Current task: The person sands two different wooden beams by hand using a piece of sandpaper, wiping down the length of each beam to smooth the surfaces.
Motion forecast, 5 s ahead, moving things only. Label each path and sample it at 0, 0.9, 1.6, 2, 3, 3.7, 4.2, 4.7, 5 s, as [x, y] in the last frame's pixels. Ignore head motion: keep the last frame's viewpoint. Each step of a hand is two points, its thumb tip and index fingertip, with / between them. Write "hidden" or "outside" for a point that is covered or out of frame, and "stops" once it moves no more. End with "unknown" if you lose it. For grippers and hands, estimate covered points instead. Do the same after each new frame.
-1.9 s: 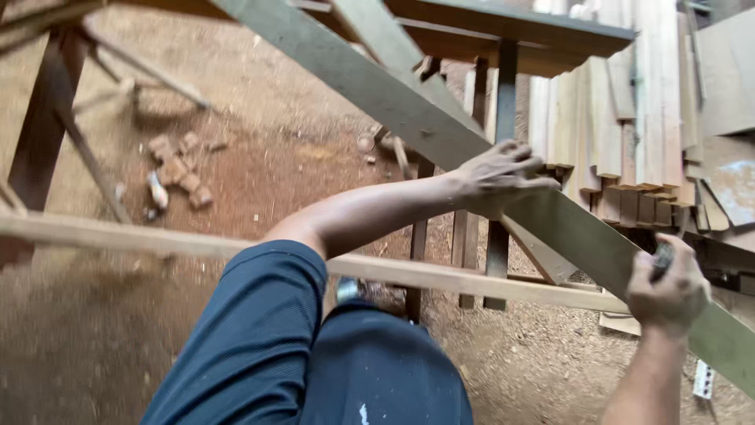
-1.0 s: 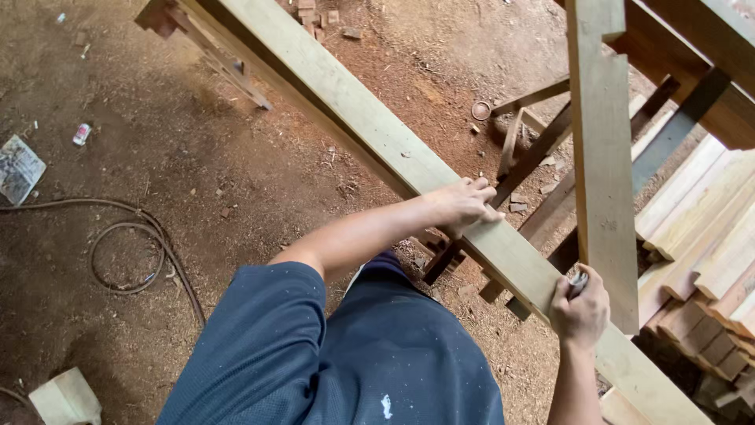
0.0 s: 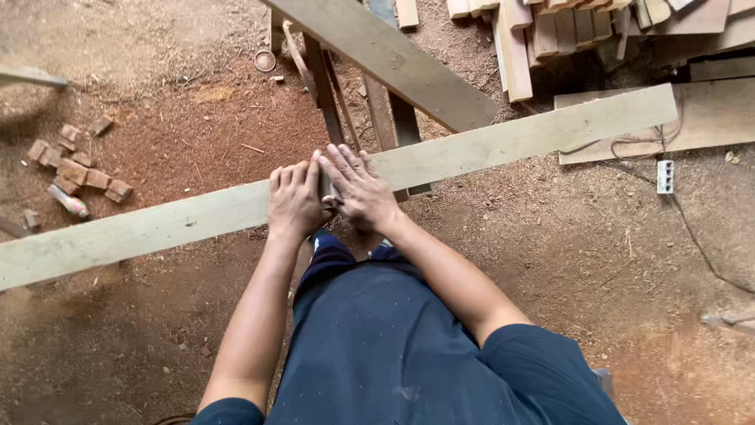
long pale wooden plank: [201, 218] [208, 219] [199, 216] [246, 211] [257, 211] [246, 206] [238, 206] [251, 203] [262, 198]
dark piece of sandpaper: [334, 189] [497, 142] [550, 138] [442, 173] [593, 111] [488, 143] [508, 138] [581, 150] [649, 149]
left hand: [331, 200]/[313, 150] [334, 218]/[319, 164] [361, 221]/[340, 153] [443, 206]/[424, 133] [442, 203]/[426, 150] [442, 204]/[427, 153] [433, 207]/[419, 153] [439, 203]/[423, 150] [442, 200]/[426, 150]
right hand: [335, 188]/[332, 151] [487, 128]/[509, 97] [510, 134]/[546, 103] [439, 170]/[440, 150] [578, 111]/[582, 121] [493, 136]/[485, 143] [496, 140]/[483, 139] [565, 155]/[571, 135] [631, 152]/[647, 131]

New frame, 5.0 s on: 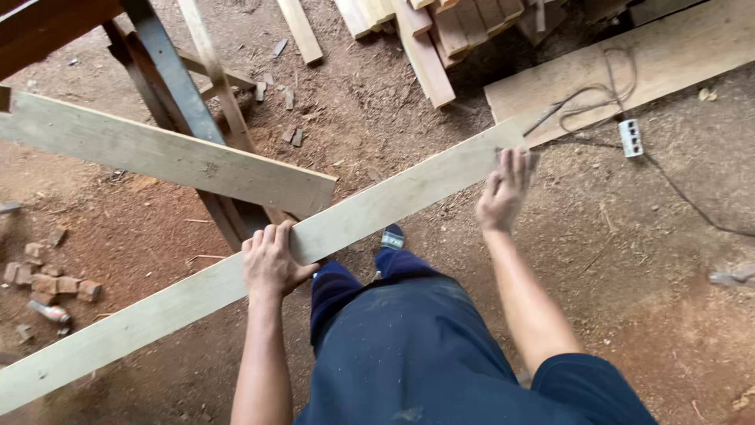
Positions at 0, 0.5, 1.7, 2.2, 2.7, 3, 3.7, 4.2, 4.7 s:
long pale wooden plank: [68, 360] [72, 362] [67, 363] [67, 364] [78, 354] [69, 360] [44, 361] [8, 409] outside
dark piece of sandpaper: [514, 161] [462, 157] [511, 130] [418, 183] [454, 162] [399, 190] [458, 140] [434, 161] [319, 213]
left hand: [320, 268]/[285, 223] [315, 269]/[282, 225] [313, 271]/[280, 224] [313, 270]/[280, 220] [357, 244]/[318, 199] [356, 243]/[325, 195] [359, 240]/[328, 196] [358, 253]/[297, 194] [233, 280]/[182, 252]
right hand: [499, 168]/[507, 142] [449, 169]/[432, 168] [465, 136]/[456, 132] [421, 196]/[400, 191] [431, 182]/[444, 154] [377, 211]/[388, 163] [441, 143]/[457, 112] [418, 167]/[433, 129] [308, 216]/[296, 186]

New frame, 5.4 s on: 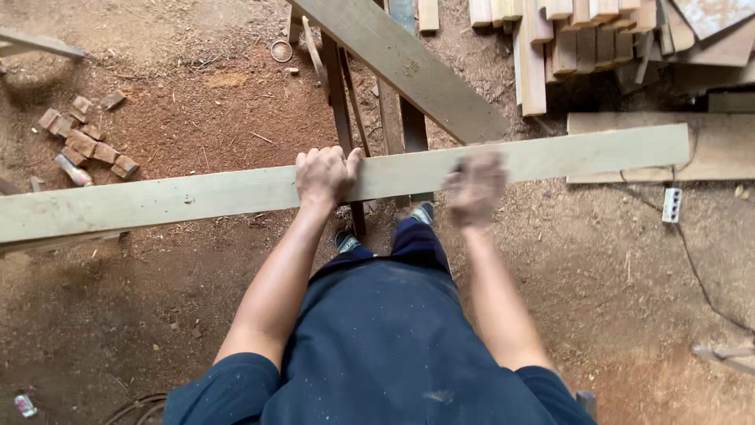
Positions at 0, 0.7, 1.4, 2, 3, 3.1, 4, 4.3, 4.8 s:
dark piece of sandpaper: [467, 171] [471, 182] [377, 171] [377, 158] [474, 159] [407, 163] [523, 149] [402, 158] [427, 153]
left hand: [357, 150]/[337, 166] [353, 148]/[335, 166] [350, 145]/[335, 161] [347, 144]/[337, 166] [343, 146]/[337, 168] [343, 144]/[338, 166] [341, 142]/[336, 168] stops
right hand: [451, 178]/[469, 149] [460, 186]/[493, 167] [384, 180]/[390, 148] [385, 152]/[394, 147] [465, 152]/[464, 166] [411, 157]/[410, 162] [505, 144]/[504, 151] [409, 156]/[416, 150] [424, 166]/[422, 147]

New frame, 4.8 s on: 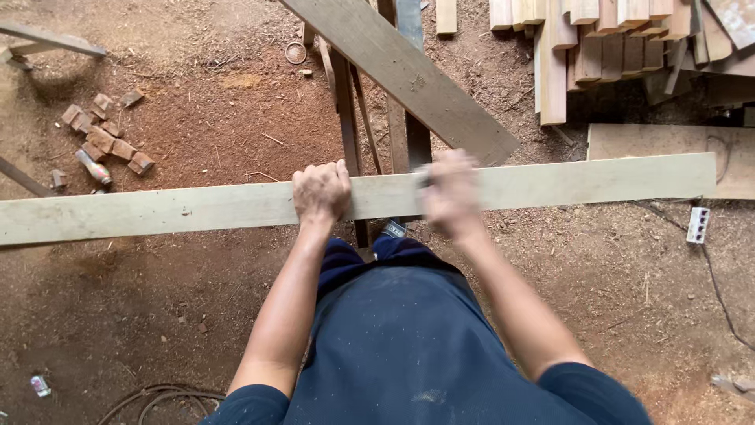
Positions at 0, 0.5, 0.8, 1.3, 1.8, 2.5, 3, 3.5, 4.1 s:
long pale wooden plank: [191, 209] [163, 205] [167, 202] [121, 198] [118, 195] [120, 203] [123, 199] [121, 199] [127, 204]
dark piece of sandpaper: [434, 177] [464, 185] [292, 195] [396, 167] [387, 164] [380, 159] [376, 164] [381, 180] [367, 176]
left hand: [342, 160]/[336, 185] [313, 223]/[279, 156] [265, 229]/[242, 162] [240, 226]/[219, 163] [240, 218]/[220, 156] [244, 222]/[213, 180] [247, 220]/[214, 177] [243, 219]/[212, 177] [243, 224]/[222, 169]
right hand: [430, 191]/[429, 171] [445, 192]/[475, 159] [288, 215]/[297, 176] [375, 164]/[392, 142] [368, 157]/[391, 139] [375, 149]/[393, 141] [368, 150]/[389, 134] [363, 190]/[393, 145] [351, 175]/[375, 145]

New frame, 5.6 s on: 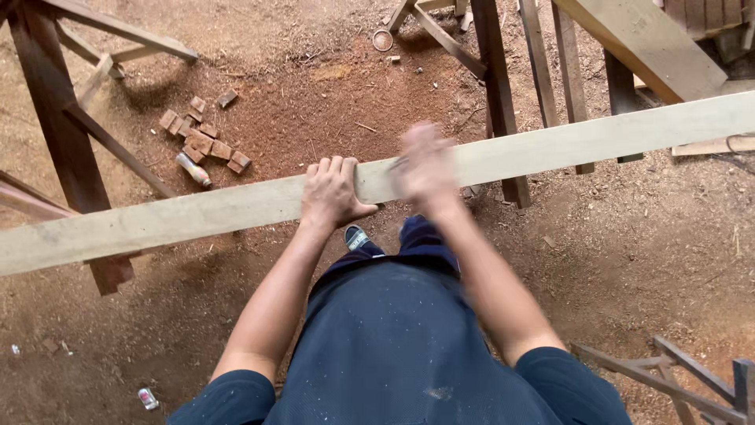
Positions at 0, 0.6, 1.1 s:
dark piece of sandpaper: [410, 163] [385, 192] [374, 184]
left hand: [372, 203]/[347, 165] [378, 210]/[349, 163] [369, 225]/[347, 142]
right hand: [409, 167]/[422, 132] [393, 189]/[402, 163] [360, 211]/[370, 167]

